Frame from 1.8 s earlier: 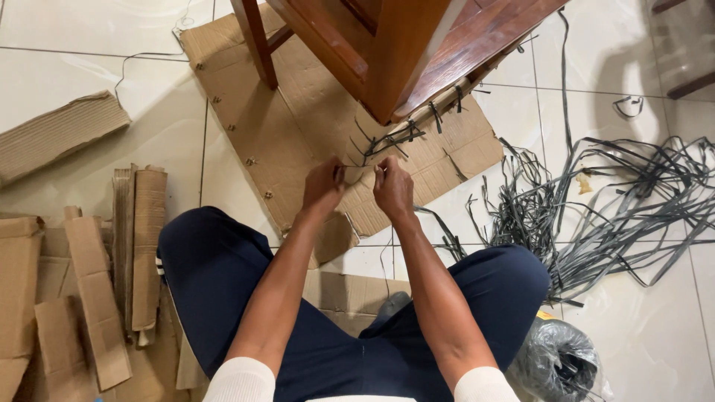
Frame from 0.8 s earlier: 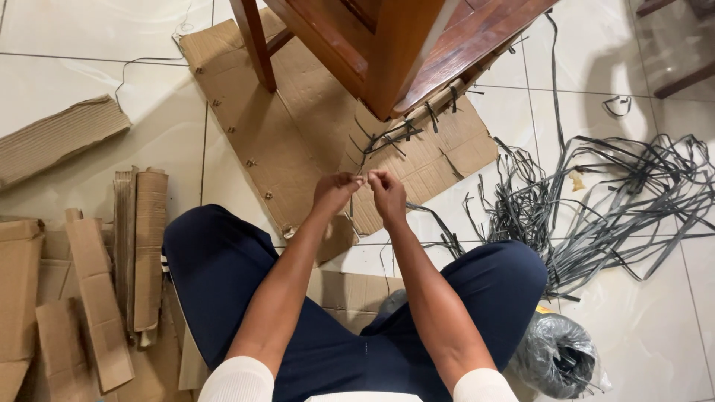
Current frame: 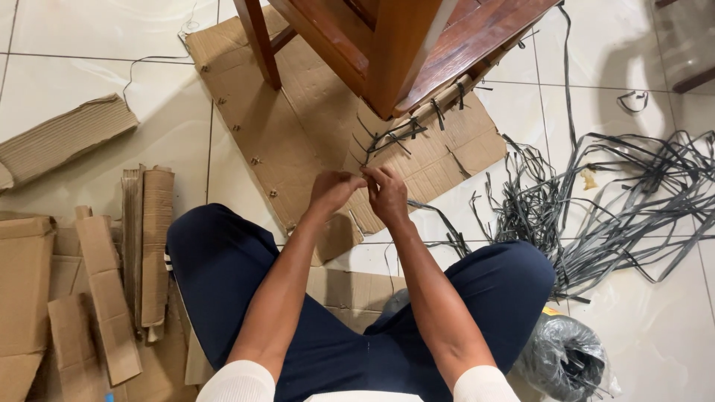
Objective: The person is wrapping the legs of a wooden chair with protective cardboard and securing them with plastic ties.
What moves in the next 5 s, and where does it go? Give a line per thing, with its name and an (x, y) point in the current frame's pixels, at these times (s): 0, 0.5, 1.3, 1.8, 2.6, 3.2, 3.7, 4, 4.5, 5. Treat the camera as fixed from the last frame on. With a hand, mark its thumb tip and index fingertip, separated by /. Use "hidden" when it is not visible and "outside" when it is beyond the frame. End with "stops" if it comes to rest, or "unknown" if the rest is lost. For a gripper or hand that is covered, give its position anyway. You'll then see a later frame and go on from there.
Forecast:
black plastic tie: (364, 171) (363, 169) (364, 169) (361, 167) (365, 166) (366, 165) (368, 160) (357, 157) stops
left hand: (364, 181)/(359, 187) (356, 166)/(359, 171) (358, 167)/(360, 171) (355, 168)/(355, 168) (356, 169)/(354, 168) (359, 169)/(357, 169) (357, 172)/(359, 167) (380, 213)/(378, 214) unknown
right hand: (368, 177)/(364, 168) (366, 173)/(366, 169) (368, 172)/(369, 167) (364, 178)/(364, 171) (372, 168)/(376, 170) (375, 162)/(376, 167) (384, 155)/(384, 163) (389, 157)/(384, 158) stops

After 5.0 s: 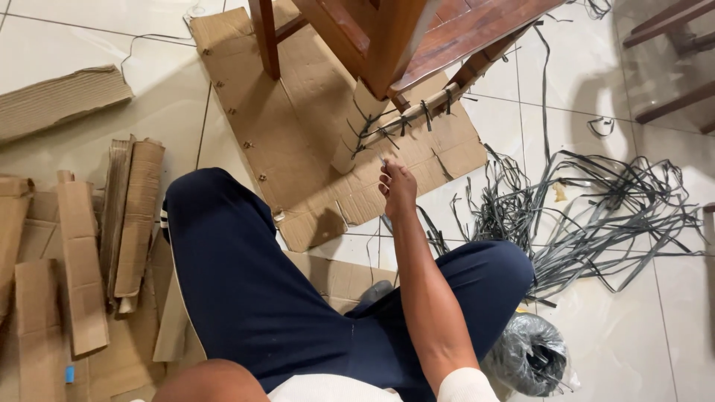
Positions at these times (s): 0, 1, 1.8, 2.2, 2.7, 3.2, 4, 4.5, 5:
wooden chair: (391, 39) (391, 39) (391, 39) (415, 22) (391, 30) (367, 22) (352, 24) stops
left hand: (181, 310)/(195, 314) (279, 365)/(297, 376) (361, 96)/(351, 78) (333, 63)/(343, 64) outside/(311, 0) (292, 14)/(318, 18) (370, 134)/(364, 140) (406, 194)/(399, 195) (398, 213)/(394, 210)
right hand: (390, 161)/(386, 160) (390, 159)/(387, 159) (449, 89)/(467, 69) (449, 69)/(458, 54) (443, 56)/(453, 42) (445, 45)/(447, 29) (460, 124)/(461, 123) (438, 197)/(447, 192) (434, 208)/(444, 205)

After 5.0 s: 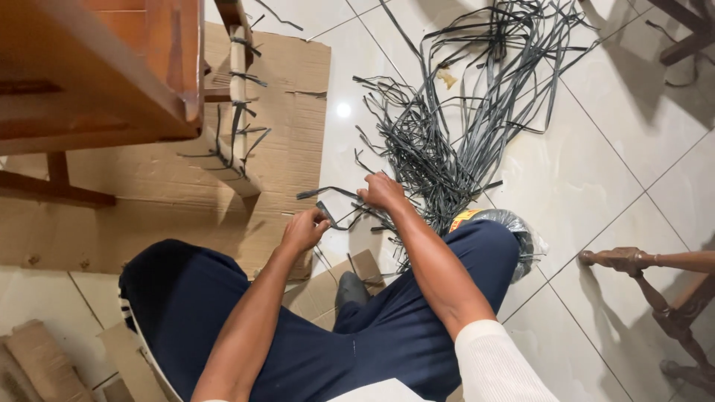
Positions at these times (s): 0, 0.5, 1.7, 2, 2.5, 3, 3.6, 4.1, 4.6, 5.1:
black plastic tie: (331, 219) (328, 226) (296, 207) (283, 221) (294, 219) (284, 229) (288, 220) (294, 215) (303, 207) (295, 209)
left hand: (329, 223)/(324, 220) (325, 231)/(322, 228) (292, 215)/(290, 217) (280, 217)/(278, 219) (295, 235)/(292, 231) (272, 215)/(278, 210) (283, 213)/(281, 205) (294, 213)/(289, 204) (301, 207)/(299, 197) (296, 206)/(299, 196)
right hand: (359, 192)/(367, 180) (385, 203)/(398, 187) (296, 259)/(288, 243) (296, 261)/(297, 252) (292, 197)/(289, 203) (281, 231)/(281, 234) (297, 229)/(293, 226) (299, 213)/(298, 212) (309, 207)/(309, 207) (301, 216)/(304, 219)

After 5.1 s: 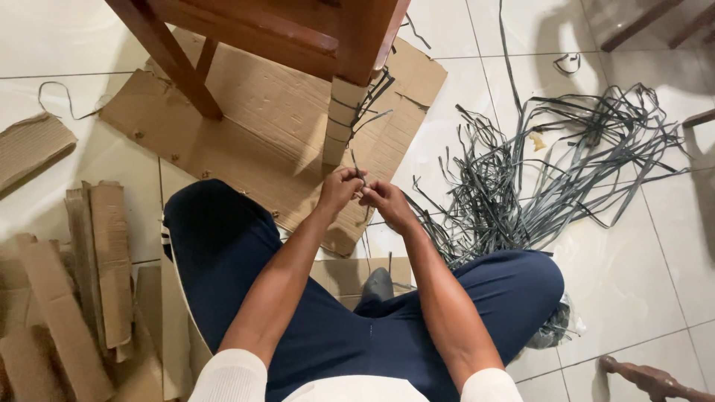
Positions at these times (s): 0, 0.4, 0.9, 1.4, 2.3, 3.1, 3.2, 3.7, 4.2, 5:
black plastic tie: (361, 182) (355, 177) (378, 134) (327, 135) (336, 130) (344, 143) stops
left hand: (360, 180)/(365, 174) (347, 165)/(346, 173) (316, 119)/(317, 119) (310, 130)/(319, 126) (311, 132)/(307, 135) (344, 142)/(342, 145) (345, 141)/(345, 145) (348, 147)/(345, 148) (352, 155)/(349, 160) (347, 148)/(343, 148)
right hand: (365, 189)/(364, 194) (364, 180)/(366, 187) (388, 140)/(386, 147) (345, 129)/(347, 137) (350, 132)/(348, 135) (348, 145)/(344, 146) (347, 147)/(343, 150) (351, 142)/(351, 139) (353, 140)/(351, 142) (354, 147)/(352, 143)

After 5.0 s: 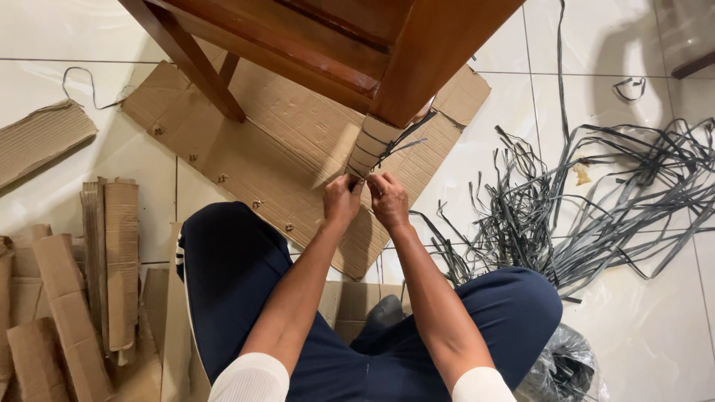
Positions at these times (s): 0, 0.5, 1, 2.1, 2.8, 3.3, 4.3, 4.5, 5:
right hand: (369, 183)/(367, 178) (367, 182)/(366, 179) (366, 180)/(367, 177) (365, 186)/(361, 179) (374, 174)/(378, 175) (377, 172)/(380, 171) (368, 179)/(366, 176) stops

